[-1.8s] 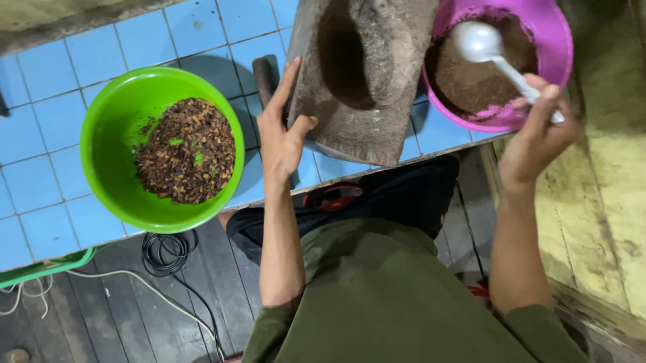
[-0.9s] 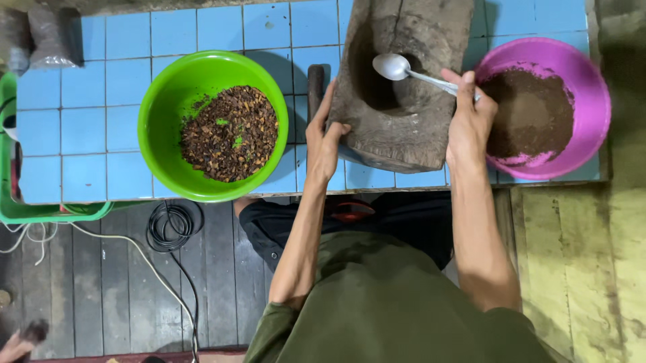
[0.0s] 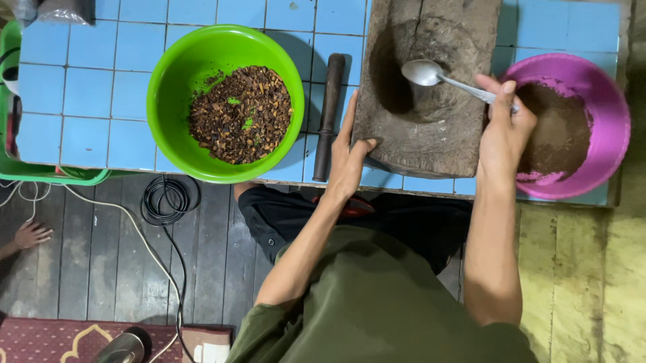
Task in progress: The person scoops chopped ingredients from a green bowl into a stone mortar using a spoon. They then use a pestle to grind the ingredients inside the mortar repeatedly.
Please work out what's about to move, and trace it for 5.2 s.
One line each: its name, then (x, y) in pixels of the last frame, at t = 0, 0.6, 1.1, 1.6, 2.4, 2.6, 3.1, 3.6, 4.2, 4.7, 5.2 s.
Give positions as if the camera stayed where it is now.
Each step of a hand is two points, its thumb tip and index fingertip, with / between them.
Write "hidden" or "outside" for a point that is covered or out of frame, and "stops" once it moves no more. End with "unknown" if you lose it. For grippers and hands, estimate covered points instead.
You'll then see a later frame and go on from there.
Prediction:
rectangular gray-brown mortar: (430, 71) (427, 68) (417, 73) (416, 83) stops
metal spoon: (453, 83) (475, 111) (481, 102) (495, 65) (470, 26) (461, 29) (472, 72) (488, 85) (262, 133) (207, 139) (212, 142)
long dark pestle: (329, 118) (329, 118) (329, 118) (329, 118) (329, 118) (329, 118) (329, 118) (329, 118) (329, 118) (329, 118) (277, 143)
left hand: (370, 143)/(358, 89) (370, 1)/outside (353, 15)/outside (335, 62)/(318, 42) (334, 140)/(301, 121) (333, 154)/(302, 135) (316, 153)/(304, 140) (229, 147)/(253, 171) (251, 170)/(264, 162) (229, 163)/(236, 168) (208, 160)/(221, 171)
right hand: (510, 82)/(480, 78) (514, 149)/(496, 122) (530, 132)/(501, 112) (555, 72)/(542, 106) (534, 2)/(519, 37) (522, 7)/(511, 40) (547, 53)/(528, 72) (515, 121)/(516, 108) (293, 176)/(306, 170) (287, 170)/(297, 163) (289, 172)/(307, 142)

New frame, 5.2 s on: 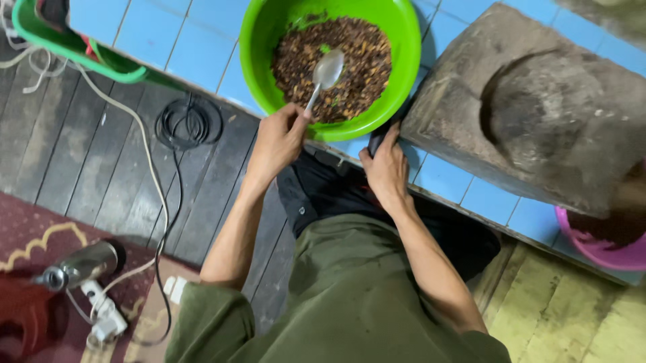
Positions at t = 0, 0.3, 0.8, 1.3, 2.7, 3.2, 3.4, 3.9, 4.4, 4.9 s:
metal spoon: (317, 91) (315, 91) (314, 88) (340, 93) (340, 91) (305, 74) (329, 72) (311, 31) (327, 59) (322, 67)
long dark pestle: (394, 119) (391, 132) (413, 196) (611, 207) (575, 165) (571, 163) (578, 161) (583, 164) stops
left hand: (307, 109)/(312, 125) (306, 114)/(313, 124) (304, 111)/(311, 122) (324, 112)/(326, 129) (322, 111)/(324, 124) (303, 75)/(302, 68) (321, 68)/(323, 67) (299, 28)/(302, 26) (323, 54)/(329, 56) (311, 60)/(322, 67)
right hand: (367, 149)/(396, 126) (367, 165)/(381, 148) (415, 247)/(407, 231) (599, 299)/(622, 253) (633, 194)/(639, 183) outside outside outside stops

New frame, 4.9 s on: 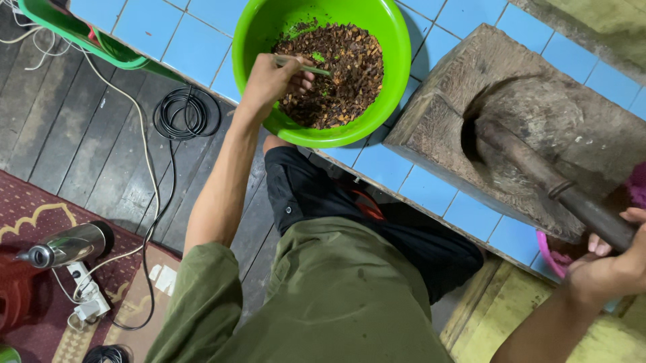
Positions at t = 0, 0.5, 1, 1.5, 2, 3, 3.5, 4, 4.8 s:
metal spoon: (312, 70) (300, 65) (296, 64) (296, 62) (310, 58) (476, 91) (519, 117) (486, 82) (274, 50)
long dark pestle: (558, 188) (558, 187) (558, 188) (557, 188) (559, 187) (566, 189) (573, 191) (573, 189) (560, 190)
left hand: (301, 62)/(312, 69) (283, 54)/(298, 62) (275, 55)/(292, 62) (273, 54)/(291, 58) (288, 44)/(305, 54) (487, 79)/(463, 108) (511, 133)/(524, 120) (467, 66)/(457, 94) (267, 46)/(274, 46)
right hand: (643, 225)/(627, 218) (642, 225)/(628, 220) (641, 226)/(626, 219) (644, 226)/(627, 216) outside/(628, 219) (628, 216)/(640, 219) (633, 213)/(634, 216) (633, 214)/(630, 220) (624, 213)/(627, 224)

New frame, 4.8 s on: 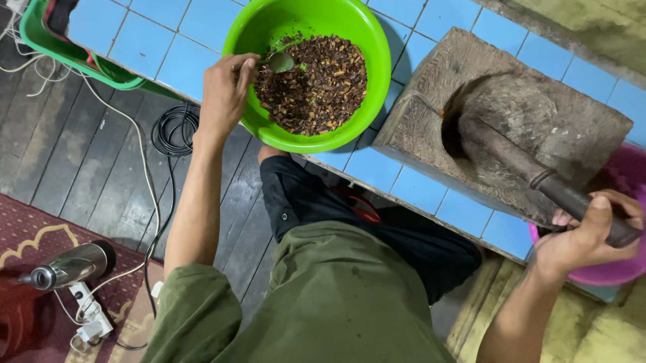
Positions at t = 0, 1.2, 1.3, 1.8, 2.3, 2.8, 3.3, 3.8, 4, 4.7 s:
metal spoon: (260, 63) (309, 92) (309, 91) (291, 78) (290, 75) (290, 78) (298, 72) (391, 59) (448, 71) (505, 113)
long dark pestle: (541, 178) (540, 179) (541, 178) (542, 179) (540, 177) (539, 177) (541, 177) (552, 176) (554, 177) (562, 179)
left hand: (253, 59)/(261, 59) (297, 82)/(309, 94) (293, 79)/(307, 90) (266, 66)/(284, 75) (264, 64)/(280, 71) (264, 66)/(281, 73) (272, 59)/(292, 67) (350, 34)/(369, 49) (415, 41)/(427, 59) (494, 122)/(498, 108)
right hand: (602, 196)/(606, 206) (602, 198)/(603, 203) (603, 197)/(604, 204) (603, 200)/(605, 204) (603, 195)/(606, 201) (603, 196)/(606, 202) (603, 196)/(605, 203) (611, 196)/(607, 201) (610, 196)/(607, 202) (617, 197)/(610, 200)

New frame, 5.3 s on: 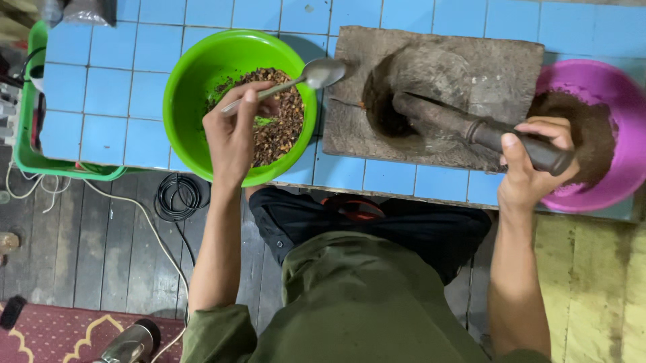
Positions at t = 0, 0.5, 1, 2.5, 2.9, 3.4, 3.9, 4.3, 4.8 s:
metal spoon: (290, 84) (305, 99) (328, 97) hidden (257, 136) stops
long dark pestle: (475, 130) (474, 129) (476, 130) (466, 135) (446, 127) (469, 146) (465, 136) (425, 126) (477, 143)
left hand: (254, 92)/(272, 87) (276, 102)/(291, 98) (311, 102)/(323, 98) (294, 126)/(288, 106) (349, 75)/(330, 38) (348, 74)/(330, 37) (350, 68)/(330, 34) stops
right hand: (511, 134)/(521, 132) (517, 129)/(520, 130) (518, 130)/(519, 131) (516, 136)/(507, 143) (488, 105)/(486, 138) (536, 124)/(529, 134) (522, 116)/(514, 142) (456, 115)/(465, 113) (540, 129)/(541, 138)

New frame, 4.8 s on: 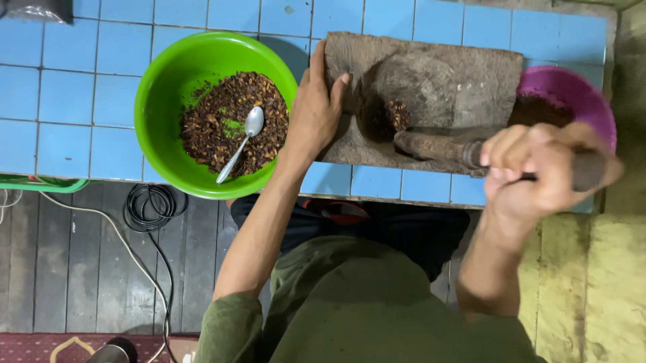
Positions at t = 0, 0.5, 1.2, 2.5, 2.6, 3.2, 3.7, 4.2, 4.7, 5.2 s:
long dark pestle: (478, 154) (482, 151) (494, 142) (450, 143) (433, 139) (424, 139) (422, 136) (473, 150) (491, 153) (484, 164)
right hand: (539, 141)/(542, 150) (544, 135)/(539, 149) (566, 123)/(556, 141) (482, 141)/(478, 154) (450, 123)/(446, 159) (433, 136)/(429, 156) (422, 120)/(424, 158) (508, 139)/(493, 165) (558, 142)/(554, 150) (543, 151)/(535, 184)

